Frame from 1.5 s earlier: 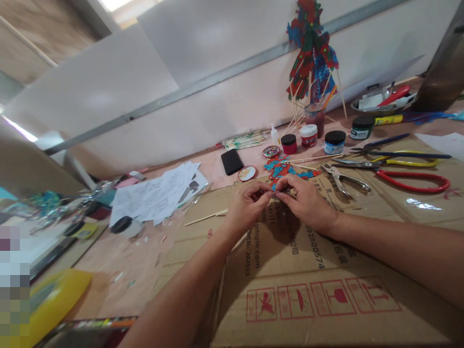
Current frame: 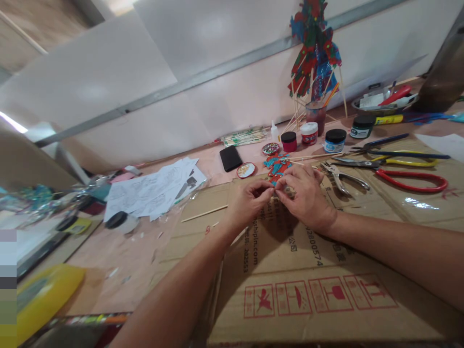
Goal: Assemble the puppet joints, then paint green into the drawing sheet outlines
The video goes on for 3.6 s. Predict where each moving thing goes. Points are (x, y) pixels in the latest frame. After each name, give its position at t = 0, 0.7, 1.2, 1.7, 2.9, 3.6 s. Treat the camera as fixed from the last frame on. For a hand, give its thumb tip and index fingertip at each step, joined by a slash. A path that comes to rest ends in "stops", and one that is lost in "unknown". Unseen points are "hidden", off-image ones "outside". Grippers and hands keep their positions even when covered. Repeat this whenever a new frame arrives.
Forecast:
red and blue jointed puppet with sticks: (278, 173) (278, 173) (278, 173) (276, 175) (279, 181) (263, 184)
left hand: (273, 191)/(277, 194) (275, 192)/(277, 196) (274, 193)/(276, 197) (274, 193)/(275, 197) (265, 197)/(265, 203) (246, 145)/(254, 166)
right hand: (277, 189)/(278, 192) (277, 189)/(278, 193) (278, 191)/(277, 195) (280, 192)/(277, 186) (296, 164)/(299, 162) (280, 161)/(279, 164)

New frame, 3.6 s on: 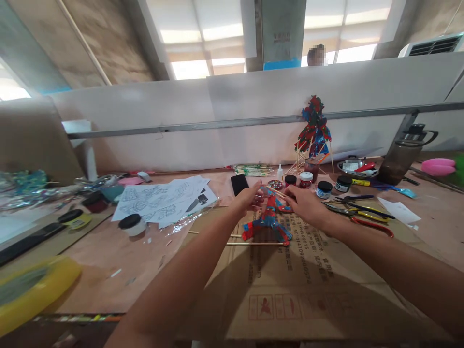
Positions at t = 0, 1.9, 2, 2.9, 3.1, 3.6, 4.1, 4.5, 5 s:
red and blue jointed puppet with sticks: (270, 213) (338, 95) (347, 93) (348, 90) (339, 99) (322, 113) (316, 124) (313, 127) (313, 129)
left hand: (262, 182)/(264, 198) (330, 92)/(334, 75) (336, 97)/(338, 82) (325, 122)/(323, 124) (316, 121)/(317, 123) (303, 130)/(304, 132) (300, 136)/(302, 134) (297, 139)/(295, 136) (296, 141)/(295, 138)

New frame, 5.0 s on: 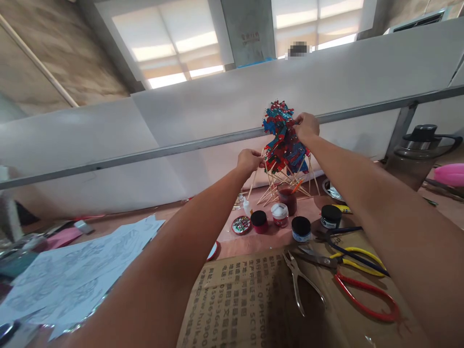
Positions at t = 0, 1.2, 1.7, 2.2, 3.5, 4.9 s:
left hand: (266, 162)/(263, 158) (263, 175)/(263, 173) (254, 281)/(260, 280) (220, 292)/(219, 314) (206, 305)/(213, 315) (217, 293)/(214, 289)
right hand: (294, 128)/(293, 125) (311, 145)/(316, 135) (287, 216)/(295, 214) (222, 288)/(228, 296) (212, 318)/(212, 321) (255, 290)/(225, 277)

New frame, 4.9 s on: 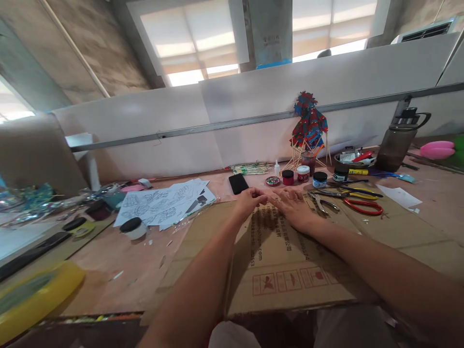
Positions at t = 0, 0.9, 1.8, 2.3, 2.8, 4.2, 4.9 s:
left hand: (269, 197)/(265, 199) (264, 187)/(262, 196) (268, 200)/(263, 203) (271, 196)/(265, 202) (260, 184)/(259, 195) (263, 187)/(261, 197) (269, 196)/(264, 198)
right hand: (288, 207)/(267, 200) (278, 215)/(270, 195) (279, 214)/(264, 204) (280, 214)/(267, 200) (278, 215)/(268, 194) (276, 214)/(270, 193) (287, 209)/(265, 200)

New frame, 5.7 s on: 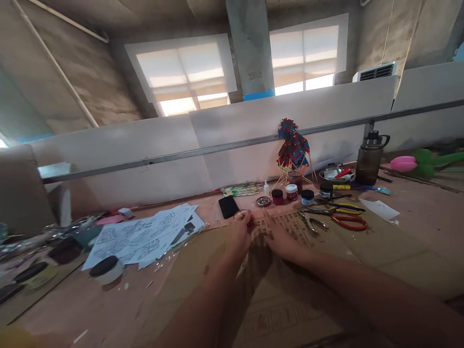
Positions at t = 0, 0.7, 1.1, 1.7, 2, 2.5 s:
left hand: (253, 209)/(252, 220) (259, 221)/(254, 227) (259, 214)/(257, 224) (258, 218)/(258, 226) (266, 230)/(267, 226) (270, 234)/(271, 234)
right hand: (267, 237)/(261, 214) (270, 239)/(255, 225) (271, 239)/(257, 221) (268, 235)/(264, 216) (276, 224)/(277, 208) (305, 227)/(304, 217)

